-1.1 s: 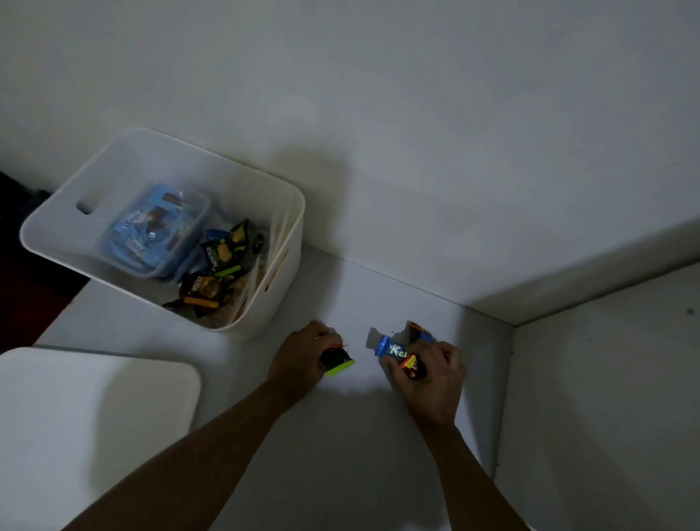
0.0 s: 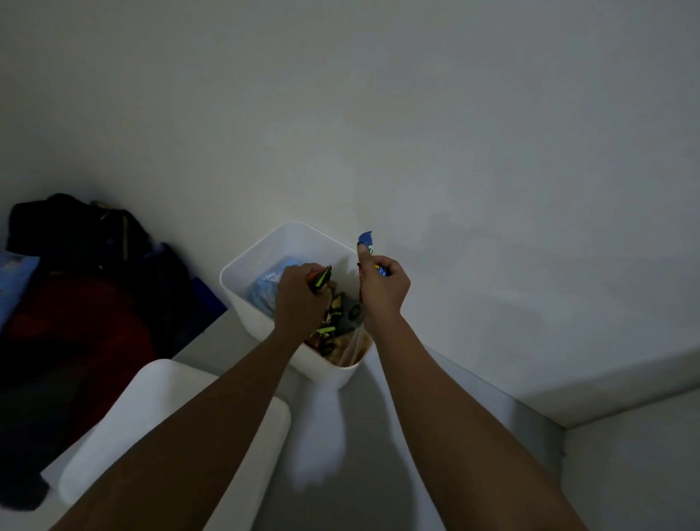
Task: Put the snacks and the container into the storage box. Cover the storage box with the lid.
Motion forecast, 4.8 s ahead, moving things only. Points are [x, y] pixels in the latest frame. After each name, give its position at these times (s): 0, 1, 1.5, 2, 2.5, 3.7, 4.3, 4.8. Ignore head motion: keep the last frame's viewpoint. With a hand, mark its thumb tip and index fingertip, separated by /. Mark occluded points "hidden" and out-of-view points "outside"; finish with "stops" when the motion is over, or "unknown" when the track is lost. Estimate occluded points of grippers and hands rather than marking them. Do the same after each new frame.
bunch of blue and dark snack packets: [373, 257] [309, 318] [309, 318] [309, 318] hidden hidden hidden hidden
white storage box lid: [175, 460] [175, 460] [191, 454] [191, 457] [231, 287] [320, 299] stops
left hand: [327, 284]/[326, 287] [270, 319]/[264, 303] [139, 449]/[105, 418] [124, 491]/[103, 428] [170, 319]/[123, 247] [272, 279]/[248, 256] [287, 285]/[264, 257] [326, 307]/[296, 260]
right hand: [359, 245]/[364, 263] [319, 303]/[307, 310] [251, 462]/[280, 450] [234, 459]/[271, 460] [269, 343]/[333, 321] [354, 330]/[402, 324] [360, 328]/[401, 324] [374, 310]/[407, 297]

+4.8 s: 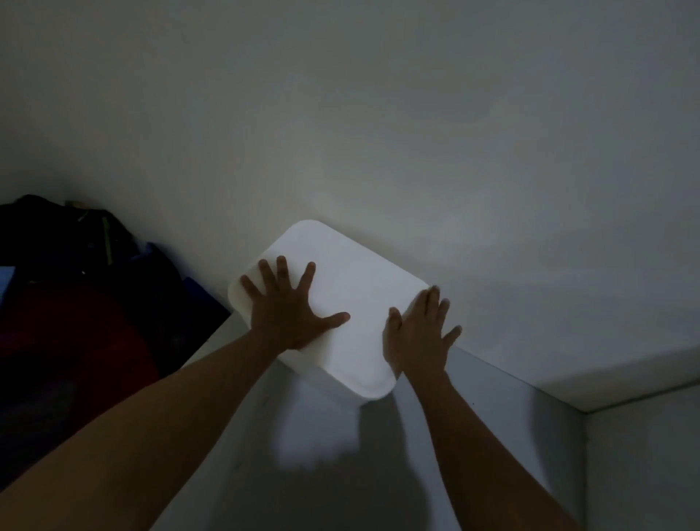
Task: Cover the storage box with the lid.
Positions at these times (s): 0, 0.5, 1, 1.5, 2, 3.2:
left hand: [346, 311]/[307, 260] [346, 310]/[307, 259] [343, 312]/[304, 260] [345, 310]/[304, 259] [336, 339]/[304, 264] [347, 465]/[332, 397]
right hand: [396, 310]/[429, 294] [377, 284]/[371, 280] [308, 225]/[312, 229] [381, 297]/[387, 279] [372, 312]/[394, 290] [388, 476]/[401, 437]

